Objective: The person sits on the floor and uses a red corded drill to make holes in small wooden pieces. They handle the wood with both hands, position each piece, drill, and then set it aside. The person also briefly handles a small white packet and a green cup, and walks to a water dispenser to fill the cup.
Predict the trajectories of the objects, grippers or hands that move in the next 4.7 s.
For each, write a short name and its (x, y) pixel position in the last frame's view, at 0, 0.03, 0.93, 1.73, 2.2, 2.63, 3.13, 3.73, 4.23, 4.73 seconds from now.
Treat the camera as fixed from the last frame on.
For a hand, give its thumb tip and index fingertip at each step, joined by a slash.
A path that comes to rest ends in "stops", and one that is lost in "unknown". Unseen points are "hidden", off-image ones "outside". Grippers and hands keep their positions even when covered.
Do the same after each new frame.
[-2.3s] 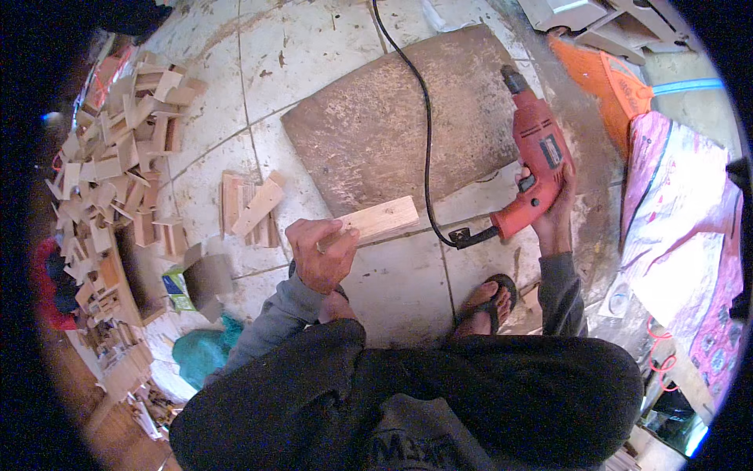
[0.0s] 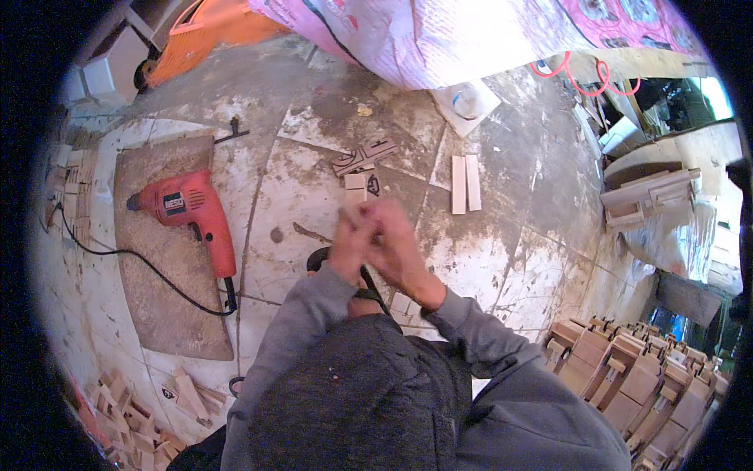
stack of plain wooden slats: (353, 214) (337, 209) (317, 215) (294, 205) (134, 254) (193, 328) (180, 344) (187, 325) (188, 326) (191, 307)
left hand: (363, 207)/(368, 206) (355, 204)/(365, 206) (326, 193)/(329, 190) (308, 193)/(306, 183) (89, 282)/(60, 230) (209, 341)/(180, 327) (190, 328)/(162, 326) (199, 333)/(179, 332) (208, 341)/(190, 331) (205, 315)/(183, 314)
right hand: (375, 225)/(379, 206) (355, 238)/(356, 215) (360, 232)/(356, 213) (333, 215)/(328, 191) (165, 271)/(148, 237) (211, 325)/(192, 314) (181, 353)/(153, 354) (190, 305)/(166, 319) (181, 310)/(162, 299) (183, 300)/(179, 283)

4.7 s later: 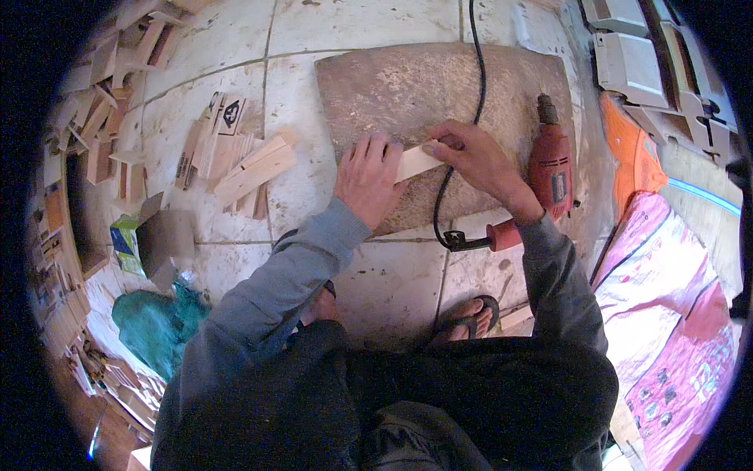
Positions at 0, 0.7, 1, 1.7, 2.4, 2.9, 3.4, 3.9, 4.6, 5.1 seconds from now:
red corded drill: (551, 174) (551, 174) (551, 174) (548, 176) (641, 182) (561, 219) (556, 221) (521, 233) (508, 213) (495, 200)
stack of plain wooden slats: (412, 162) (394, 171) (393, 169) (383, 164) (409, 162) (418, 165) (418, 165) (424, 170) (435, 172) (433, 167)
left hand: (408, 187)/(398, 148) (370, 193)/(369, 162) (375, 192)/(366, 154) (373, 164)/(363, 145) (410, 182)/(400, 146) (411, 179)/(404, 157) (413, 180)/(406, 158) (408, 176)/(401, 162) (421, 186)/(414, 164) (416, 172)/(410, 162)
right hand: (429, 157)/(435, 140) (436, 165)/(419, 136) (461, 165)/(465, 122) (572, 203)/(552, 186) (667, 233)/(682, 203) (573, 296)/(599, 195) (571, 297)/(596, 195) (534, 317)/(536, 177) (519, 285)/(508, 162) (503, 260)/(492, 154)

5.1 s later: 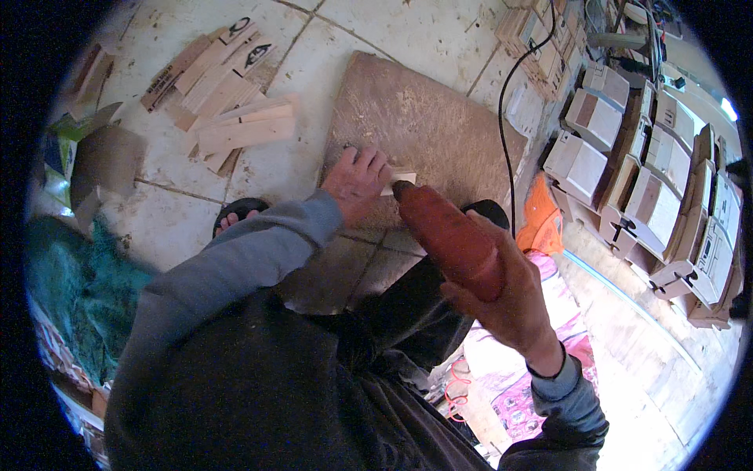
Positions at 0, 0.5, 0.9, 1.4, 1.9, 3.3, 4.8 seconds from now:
red corded drill: (454, 240) (452, 248) (463, 258) (529, 292) (480, 280) (438, 278) (417, 246)
stack of plain wooden slats: (394, 184) (398, 184) (397, 186) (394, 186) (377, 188) stops
left hand: (377, 181)/(377, 170) (379, 183)/(380, 170) (383, 183)/(383, 172) (377, 191)/(380, 159) (347, 195)/(356, 168) (353, 200)/(360, 172) (350, 188)/(347, 171)
right hand: (457, 286)/(478, 218) (462, 299)/(479, 233) (477, 307)/(496, 245) (534, 352)/(574, 295) (488, 334)/(522, 271) (458, 343)/(464, 256) (440, 297)/(435, 220)

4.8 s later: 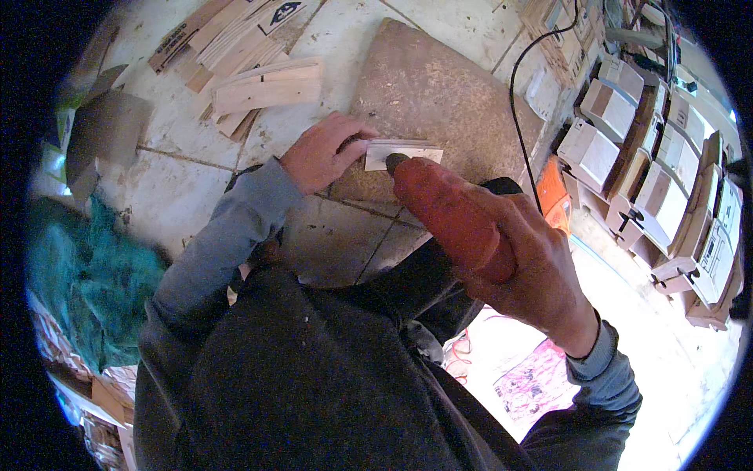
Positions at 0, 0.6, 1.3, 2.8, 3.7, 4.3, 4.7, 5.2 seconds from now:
red corded drill: (454, 218) (455, 217) (467, 235) (494, 185) (505, 186) stops
stack of plain wooden slats: (402, 153) (403, 153) (403, 160) (217, 39) (248, 54) stops
stack of black-marked wooden slats: hidden hidden hidden hidden (418, 291) (449, 302) (445, 282) (433, 225)
left hand: (372, 157)/(368, 140) (378, 160)/(376, 147) (380, 164)/(382, 149) (192, 65)/(182, 24) (392, 223)/(411, 216) (390, 259)/(402, 251) (391, 261)/(404, 249) (439, 251)/(443, 234)
right hand: (471, 272)/(473, 192) (465, 275)/(472, 196) (482, 302)/(504, 217) (503, 194)/(496, 172) (407, 293)/(419, 298) (441, 307)/(453, 300) (435, 290)/(451, 283) (425, 260)/(451, 237)

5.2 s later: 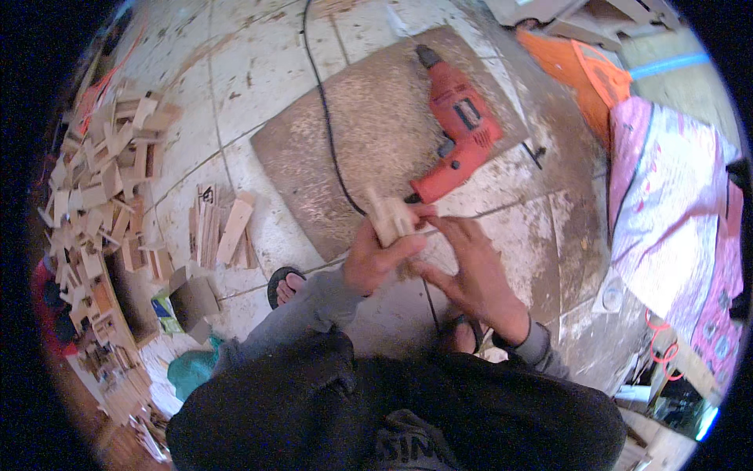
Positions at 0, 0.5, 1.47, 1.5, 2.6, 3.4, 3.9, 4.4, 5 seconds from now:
stack of black-marked wooden slats: (392, 224) (363, 210) (317, 189) (321, 190) (340, 175) (320, 186) (313, 201) (328, 179) (339, 184)
left hand: (421, 241)/(423, 221) (321, 207)/(305, 188) (317, 212)/(300, 185) (325, 210)/(308, 182) (334, 195)/(317, 173) (307, 209)/(293, 183) (299, 218)/(308, 207) (324, 200)/(311, 178) (341, 211)/(320, 187)
right hand: (425, 261)/(434, 216) (292, 238)/(272, 199) (388, 204)/(380, 175) (386, 204)/(376, 170) (361, 182)/(348, 156) (351, 199)/(340, 173) (352, 206)/(327, 175) (352, 185)/(330, 159) (357, 163)/(356, 155)

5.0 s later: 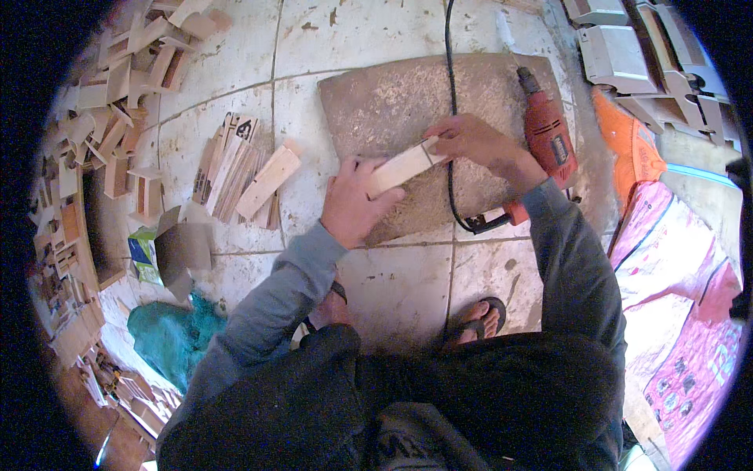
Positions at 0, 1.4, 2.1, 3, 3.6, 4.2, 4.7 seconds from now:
red corded drill: (549, 141) (551, 138) (646, 160) (642, 159) (567, 188) (549, 196) (512, 221)
stack of black-marked wooden slats: (404, 167) (416, 160) (421, 157) (410, 163) (419, 169) (421, 169) (428, 169)
left hand: (401, 197)/(382, 163) (401, 181)/(394, 158) (422, 171)/(429, 130) (409, 180)/(395, 141) (408, 177)/(397, 148) (410, 178)/(400, 150) (417, 188)/(407, 168)
right hand: (431, 153)/(426, 143) (576, 155)/(551, 142) (671, 179)/(655, 150) (669, 203)/(674, 161) (588, 268)/(609, 159) (568, 270)/(581, 155) (521, 308)/(511, 169)

